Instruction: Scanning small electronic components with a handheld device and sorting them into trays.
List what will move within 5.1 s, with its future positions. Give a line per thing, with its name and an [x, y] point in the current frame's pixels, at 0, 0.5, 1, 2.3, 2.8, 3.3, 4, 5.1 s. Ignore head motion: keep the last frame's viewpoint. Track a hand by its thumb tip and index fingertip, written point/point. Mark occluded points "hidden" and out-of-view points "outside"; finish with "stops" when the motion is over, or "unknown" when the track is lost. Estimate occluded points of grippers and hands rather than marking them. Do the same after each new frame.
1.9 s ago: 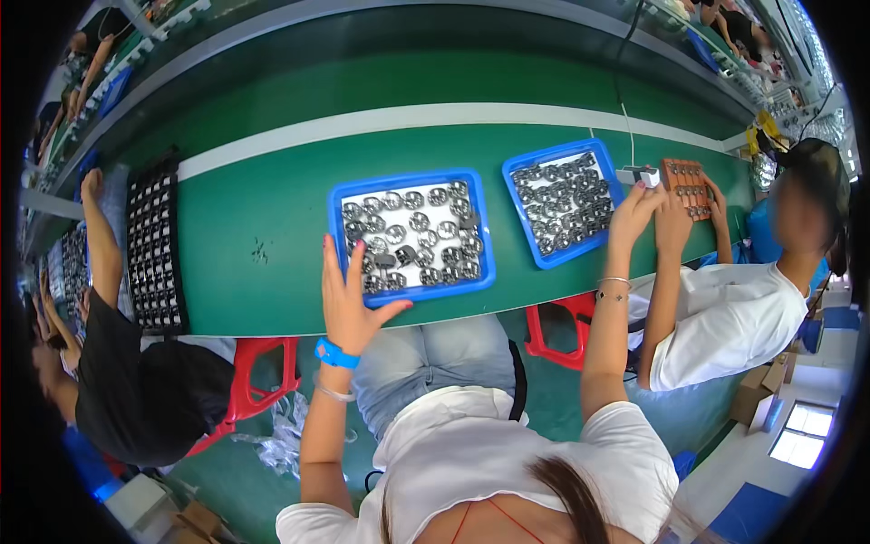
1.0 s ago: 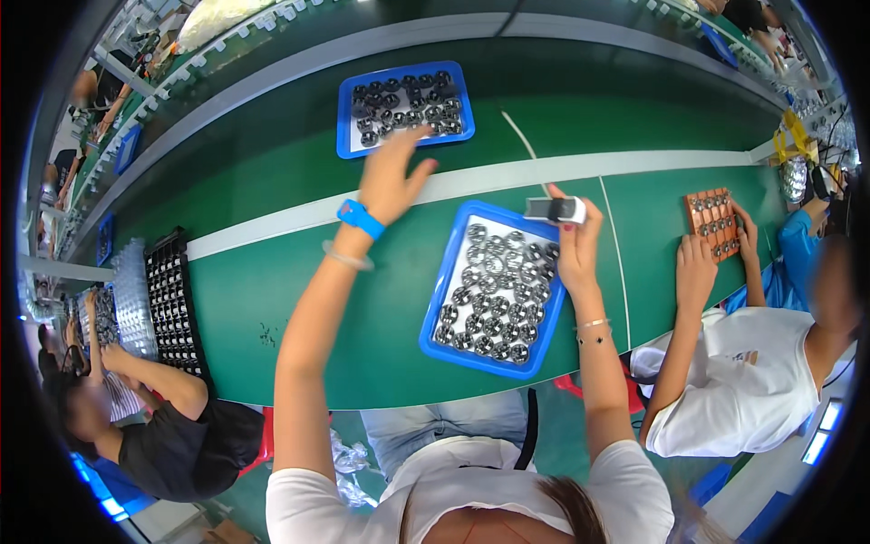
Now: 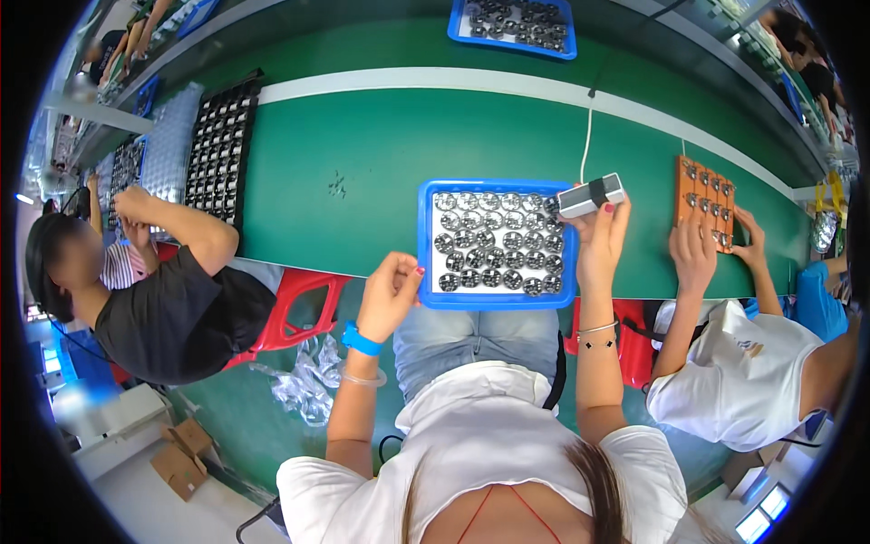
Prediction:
white corded handheld scanner: [591, 196] [499, 206] [518, 190] [521, 201] [534, 205] [574, 192] [565, 198] [594, 200]
left hand: [420, 268]/[417, 266] [440, 218]/[442, 208] [435, 211]/[438, 203] [492, 214]/[491, 206] [502, 215]/[499, 208] [491, 213]/[486, 203] [514, 215]/[514, 207] [510, 213]/[504, 206]
right hand: [611, 202]/[612, 180] [498, 227]/[503, 189] [511, 208]/[524, 175] [525, 218]/[526, 187] [538, 220]/[540, 188] [568, 206]/[584, 176] [558, 214]/[568, 183] [588, 215]/[606, 184]

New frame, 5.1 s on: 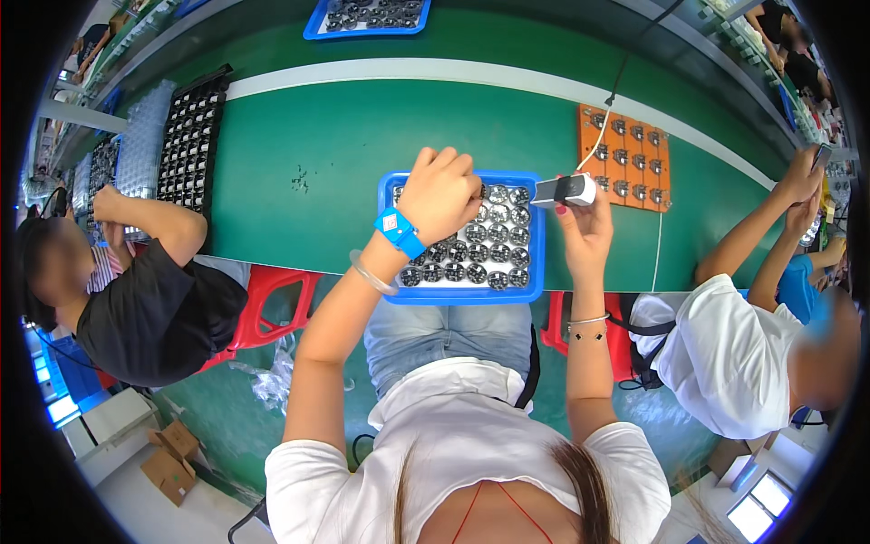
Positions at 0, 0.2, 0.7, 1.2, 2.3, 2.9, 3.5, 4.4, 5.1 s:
white corded handheld scanner: [565, 190] [558, 194] [533, 197] [571, 197] [553, 221] [564, 238] [583, 242] [587, 261] [588, 273]
left hand: [477, 205]/[471, 197] [484, 205]/[470, 194] [510, 208]/[503, 202] [521, 204]/[515, 199] [523, 226]/[524, 222] [518, 251]/[514, 239] [522, 246]/[519, 240] [520, 269]/[515, 262] [517, 289]/[514, 282]
right hand: [558, 206]/[578, 174] [549, 210]/[566, 177] [534, 213]/[540, 181] [565, 210]/[579, 180] [553, 236]/[562, 209] [563, 250]/[573, 221] [576, 255]/[593, 228] [581, 274]/[599, 244] [578, 285]/[595, 258]

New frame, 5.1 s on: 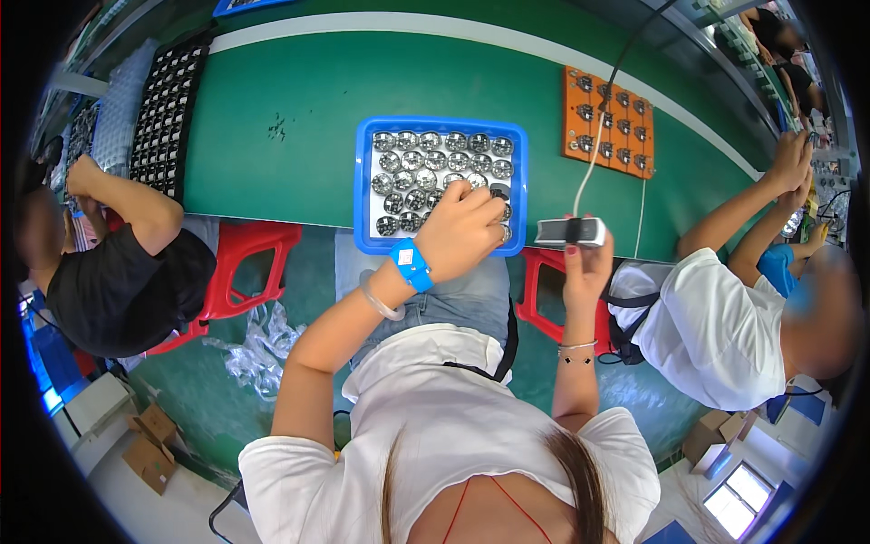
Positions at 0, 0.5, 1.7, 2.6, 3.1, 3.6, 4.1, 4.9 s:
white corded handheld scanner: [571, 233] [518, 241] [534, 210] [522, 190] [557, 171] [526, 167] [522, 162] [529, 175]
left hand: [497, 246]/[494, 238] [480, 251]/[478, 243] [500, 223]/[498, 213] [487, 198]/[487, 190] [486, 188]/[479, 185] [490, 177]/[485, 173] [456, 174]/[454, 167] [454, 186]/[452, 178]
right hand: [560, 245]/[577, 218] [523, 257]/[528, 229] [530, 226]/[541, 196] [528, 206]/[534, 177] [559, 186]/[573, 157] [529, 182]/[537, 152] [522, 177]/[532, 150] [528, 192]/[542, 159]

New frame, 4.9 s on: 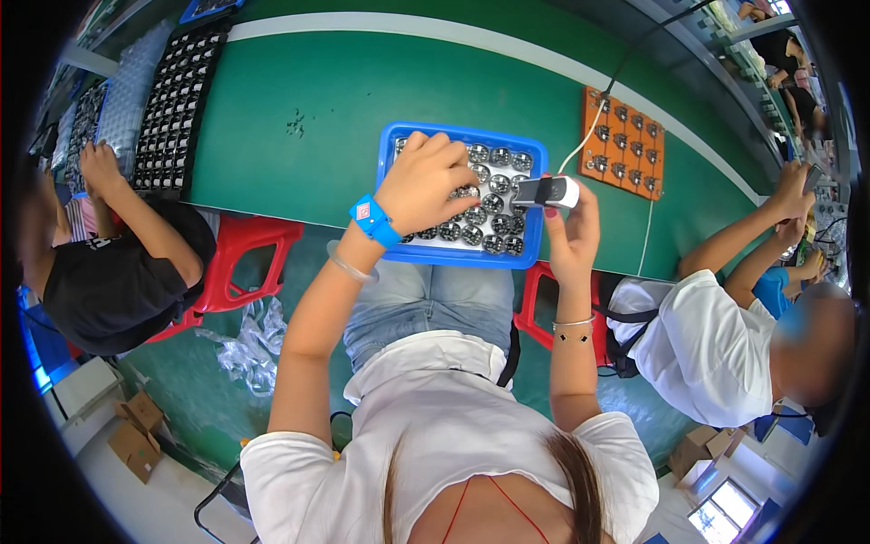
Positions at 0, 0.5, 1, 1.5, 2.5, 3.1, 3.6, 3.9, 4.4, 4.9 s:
white corded handheld scanner: [546, 192] [524, 197] [528, 224] [522, 225] [512, 252] [543, 228] [506, 236] [527, 224] [498, 222] [519, 209]
left hand: [472, 196]/[471, 189] [482, 207]/[476, 202] [479, 227]/[476, 217] [483, 232]/[482, 222] [477, 257]/[475, 250] [446, 244]/[446, 236] [453, 253]/[453, 242] [465, 238]/[457, 225] [462, 233]/[464, 228] [443, 198]/[446, 189]
right hand: [544, 208]/[560, 177] [527, 212]/[540, 183] [529, 239]/[540, 211] [527, 238]/[536, 210] [512, 265]/[521, 238] [554, 244]/[559, 202] [506, 252]/[516, 219] [528, 239]/[544, 206] [495, 238]/[499, 205] [515, 224]/[530, 192]

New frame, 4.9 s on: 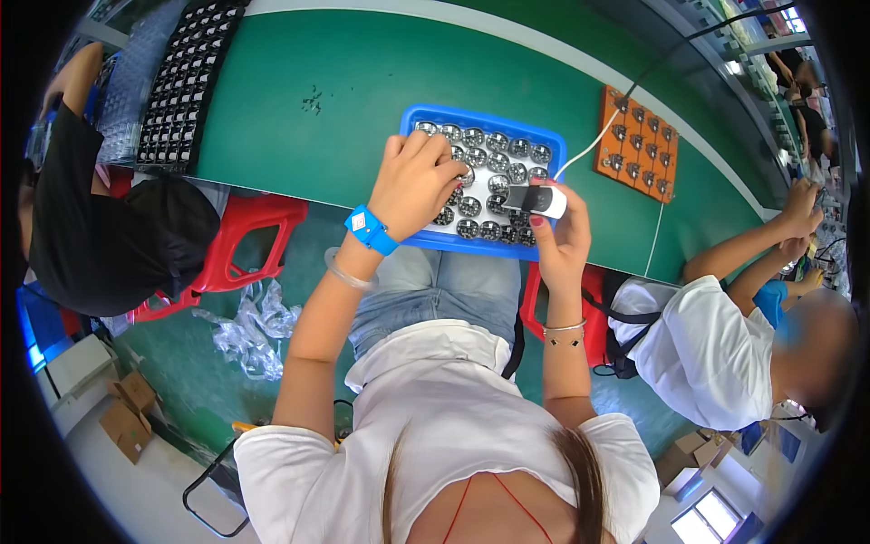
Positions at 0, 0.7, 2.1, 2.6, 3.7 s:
white corded handheld scanner: [536, 200] [552, 181] [499, 161] [506, 178] [492, 206]
left hand: [458, 185]/[463, 176] [480, 195]/[476, 186] [462, 170]/[460, 162] [447, 190]/[444, 177] [457, 215]/[457, 204]
right hand: [531, 215]/[547, 183] [550, 195]/[567, 165] [502, 177]/[507, 147] [504, 194]/[513, 160] [496, 221]/[498, 191]

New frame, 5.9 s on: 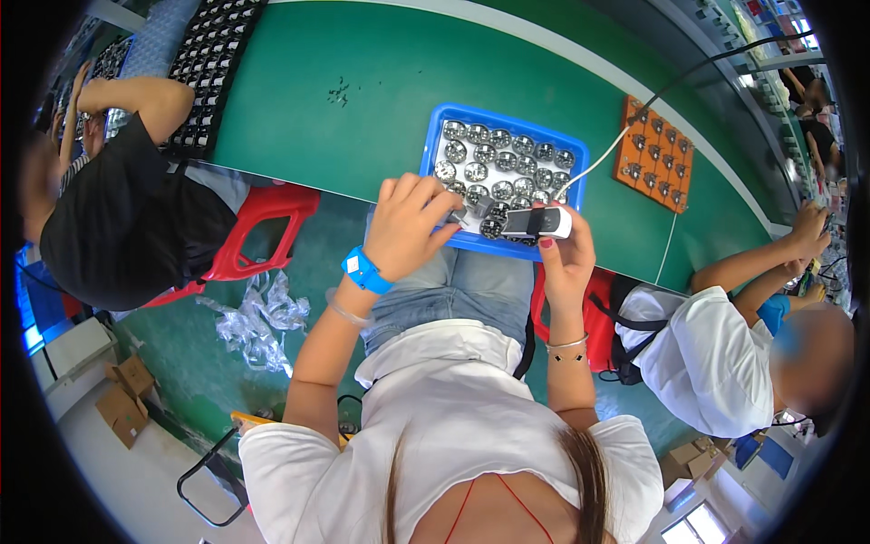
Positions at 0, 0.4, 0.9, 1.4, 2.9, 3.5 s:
white corded handheld scanner: [537, 223] [514, 229] [515, 225] [517, 202] [530, 165] [521, 157]
left hand: [454, 228]/[461, 210] [454, 221]/[455, 210] [461, 244]/[467, 213] [460, 205]/[458, 191] [455, 175]/[455, 165] [457, 168]/[458, 160]
right hand: [541, 238]/[554, 204] [514, 243]/[524, 210] [521, 238]/[529, 204] [515, 218]/[527, 183] [533, 178]/[543, 147] [522, 172]/[530, 139]

